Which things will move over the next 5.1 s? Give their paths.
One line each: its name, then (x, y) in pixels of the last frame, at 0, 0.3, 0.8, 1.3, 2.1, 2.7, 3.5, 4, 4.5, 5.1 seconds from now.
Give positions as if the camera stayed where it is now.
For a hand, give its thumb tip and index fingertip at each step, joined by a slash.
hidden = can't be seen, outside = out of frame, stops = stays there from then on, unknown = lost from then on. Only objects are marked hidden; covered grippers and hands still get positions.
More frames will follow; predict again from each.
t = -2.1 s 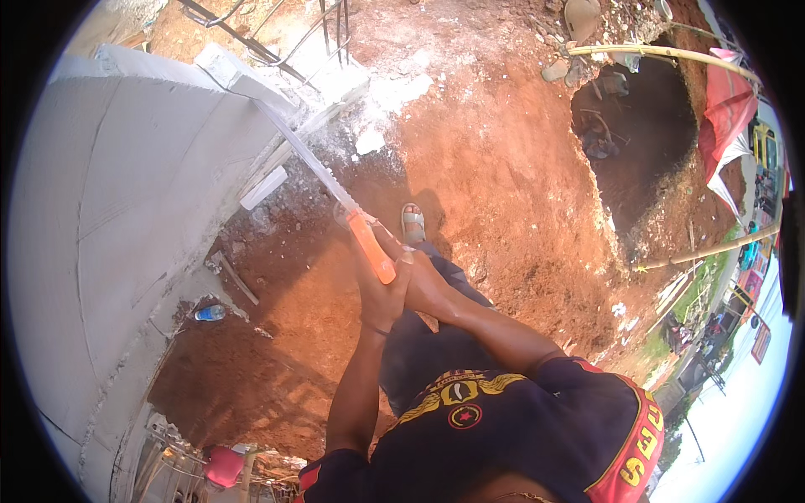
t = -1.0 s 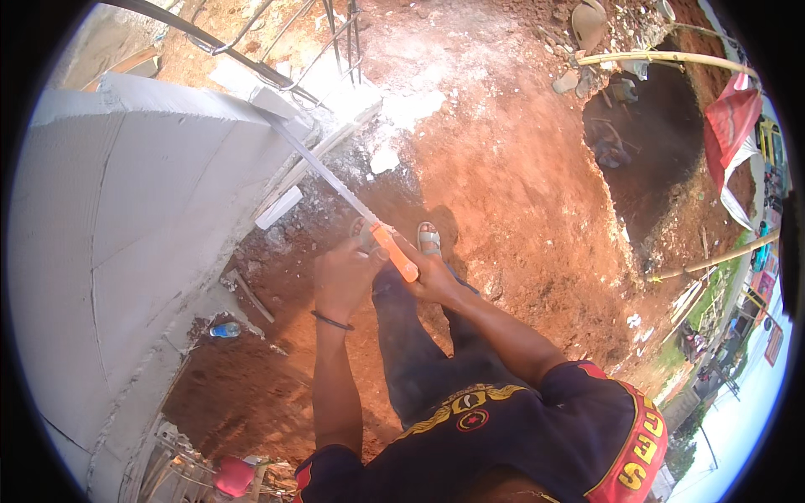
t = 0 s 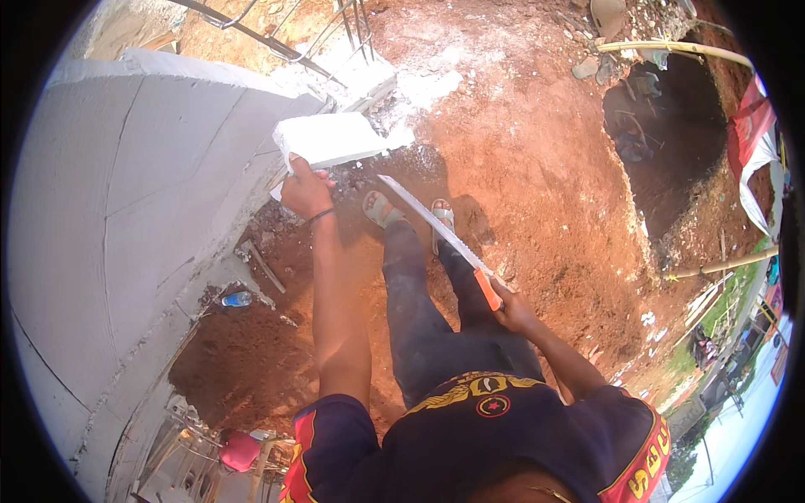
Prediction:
hand saw with orange handle: (453, 241) (448, 226) (377, 170) (350, 137) (369, 165) (320, 124) (360, 165) (360, 163) (358, 162) (319, 118)
wide white concrete block offcut: (330, 138) (299, 191) stops
left hand: (294, 154)/(321, 176) (274, 222)/(293, 226) (397, 243)/(392, 236) (426, 272)/(396, 267) (416, 270)/(386, 265) (413, 269)/(382, 263) stops
right hand: (494, 311)/(492, 280) (495, 304)/(491, 269) (422, 239)/(415, 197) (388, 180)/(375, 147) (391, 194)/(375, 160) (364, 184)/(356, 147) (397, 229)/(390, 188) (387, 224)/(384, 185) (392, 223)/(386, 184) (352, 177)/(348, 143)

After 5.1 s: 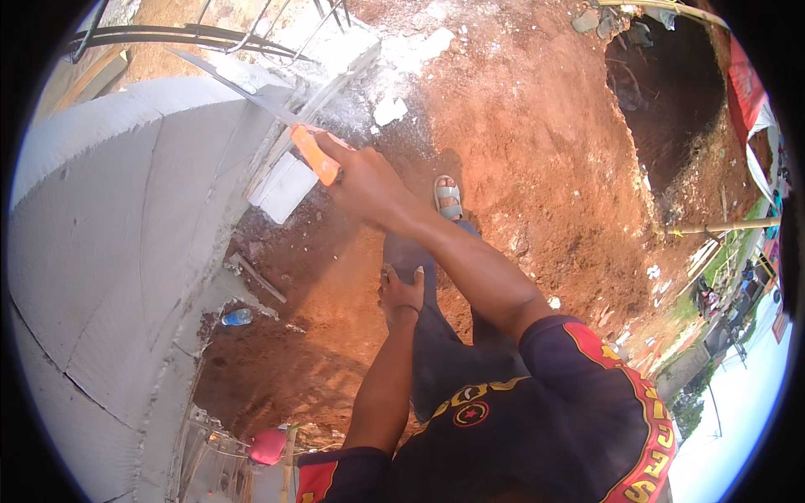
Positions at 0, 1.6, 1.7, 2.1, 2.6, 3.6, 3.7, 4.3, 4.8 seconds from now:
hand saw with orange handle: (287, 118) (349, 163) (360, 173) (325, 137) (341, 149) (364, 168) (350, 155) (303, 119) (307, 119)
right hand: (345, 192)/(332, 146) (374, 218)/(360, 173) (390, 234)/(377, 187) (375, 208)/(363, 167) (376, 212)/(367, 168) (395, 229)/(388, 185) (381, 212)/(371, 171) (347, 179)/(335, 140) (343, 168)/(332, 133)

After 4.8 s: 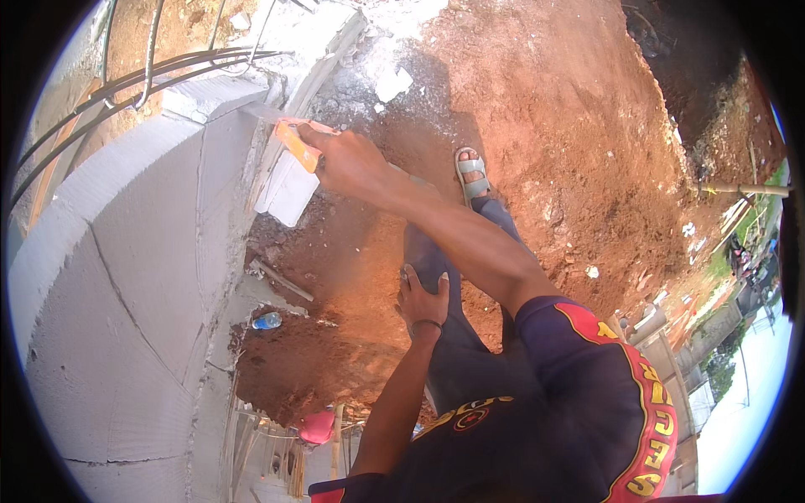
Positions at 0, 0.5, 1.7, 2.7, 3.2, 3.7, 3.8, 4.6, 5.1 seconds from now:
hand saw with orange handle: (282, 127) (297, 130) (301, 126) (293, 114) (331, 135) (426, 178) (448, 187) (512, 306) (532, 461)
narrow white concrete block offcut: (214, 97) (214, 97) (214, 97) (214, 97) (216, 106) (228, 98) (261, 105) (302, 261) (302, 261)
left hand: (444, 278)/(406, 267) (442, 278)/(403, 266) (445, 283)/(406, 268) (442, 286)/(405, 273) (261, 110)/(213, 112) (255, 94)/(236, 89) (280, 126)/(261, 118) (488, 291)/(536, 259) (414, 429)/(507, 390)
right hand: (337, 176)/(316, 137) (359, 188)/(339, 144) (359, 177)/(343, 140) (329, 138)/(303, 109) (374, 180)/(356, 143) (501, 252)/(491, 218) (522, 262)/(513, 229) (616, 359)/(582, 369) (592, 465)/(619, 440)

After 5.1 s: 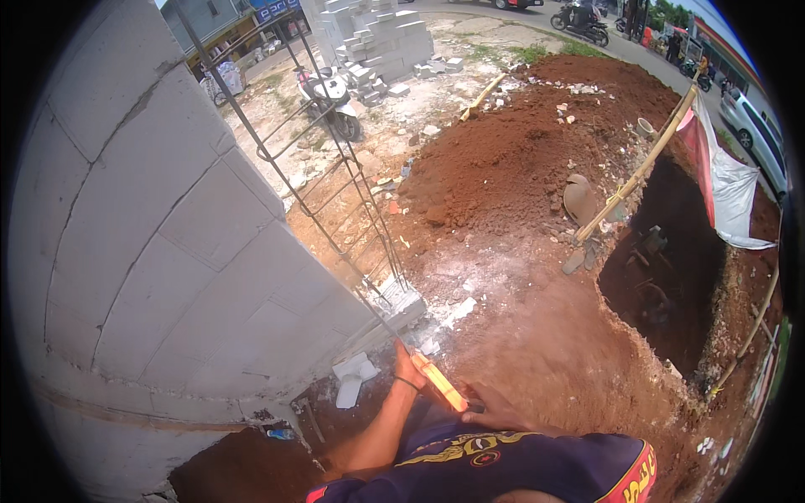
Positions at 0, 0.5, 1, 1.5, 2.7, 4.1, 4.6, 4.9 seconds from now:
hand saw with orange handle: (415, 357) (388, 336) (356, 319) (336, 286) (344, 298) (335, 295) (337, 297) (331, 279)
left hand: (391, 336)/(414, 346) (359, 311)/(386, 319) (323, 288)/(352, 301) (312, 265)/(342, 272) (308, 264)/(329, 268) (304, 260)/(327, 264) (303, 260)/(330, 260) (300, 251)/(324, 252)
right hand: (456, 412)/(460, 381) (412, 399)/(413, 335) (370, 378)/(362, 310) (356, 339)/(351, 287) (356, 327)/(345, 287) (346, 337)/(341, 297) (345, 323)/(335, 284) (347, 322)/(335, 288)

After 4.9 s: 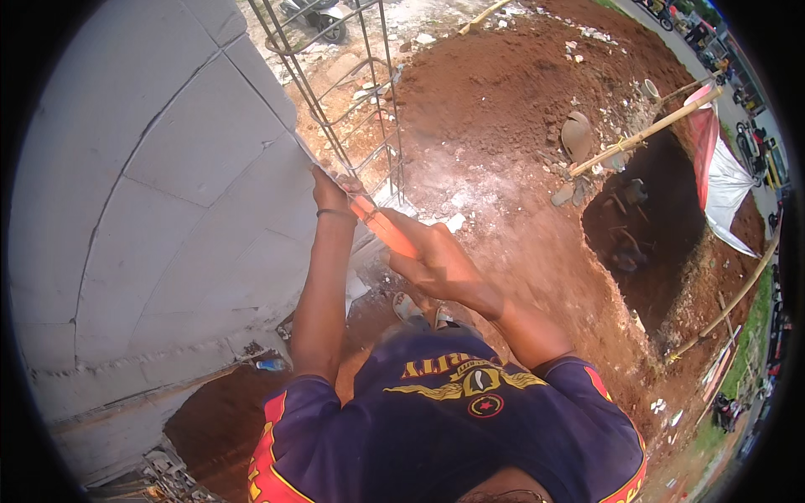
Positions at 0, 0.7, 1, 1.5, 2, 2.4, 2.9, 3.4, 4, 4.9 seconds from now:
hand saw with orange handle: (362, 207) (360, 206) (357, 191) (339, 178) (319, 138) (335, 147) (353, 183) (347, 181) (332, 186) (346, 182)
left hand: (310, 169)/(339, 170) (321, 173)/(353, 180) (324, 164)/(351, 167) (311, 182)/(343, 163) (304, 162)/(341, 134) (314, 180)/(355, 147) (317, 182)/(354, 152) (323, 187)/(350, 167) (333, 191)/(358, 185) (326, 189)/(348, 180)
right hand: (405, 271)/(386, 227) (398, 295)/(378, 213) (388, 259)/(377, 193) (355, 233)/(334, 162) (346, 200)/(329, 124) (374, 239)/(357, 150) (374, 261)/(354, 177) (353, 248)/(341, 172) (357, 251)/(339, 187) (342, 232)/(321, 164)

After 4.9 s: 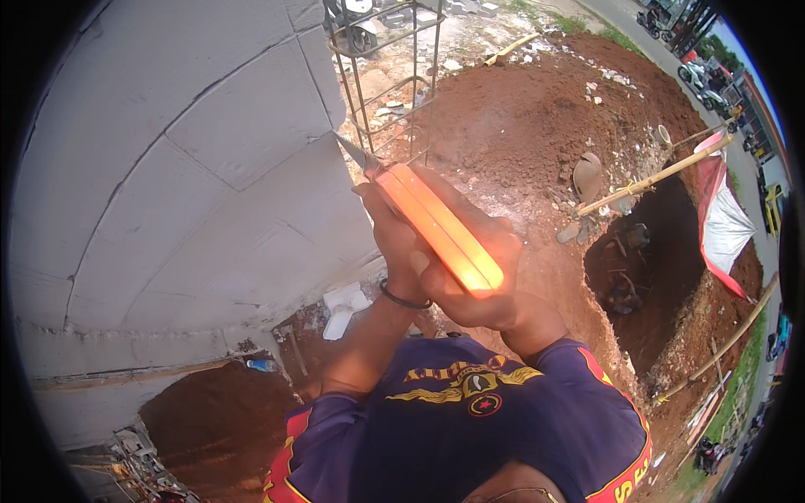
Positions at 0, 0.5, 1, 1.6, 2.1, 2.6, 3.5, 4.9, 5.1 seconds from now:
hand saw with orange handle: (398, 186) (395, 163) (380, 146) (393, 151) (379, 150) (419, 195) (372, 152) (368, 139) (411, 196)
left hand: (368, 192)/(389, 187) (361, 167)/(405, 166) (355, 163)/(393, 150) (358, 169)/(388, 158) (362, 166)/(393, 157) (363, 183)/(405, 173) (369, 172)/(388, 163) (349, 155)/(386, 150) (366, 184)/(402, 161)
right hand: (404, 228)/(395, 161) (415, 220)/(412, 151) (389, 200)/(389, 144) (401, 217)/(398, 151) (397, 210)/(400, 145) (398, 228)/(399, 157) (383, 218)/(390, 149) (382, 190)/(388, 126) (388, 213)/(392, 140)

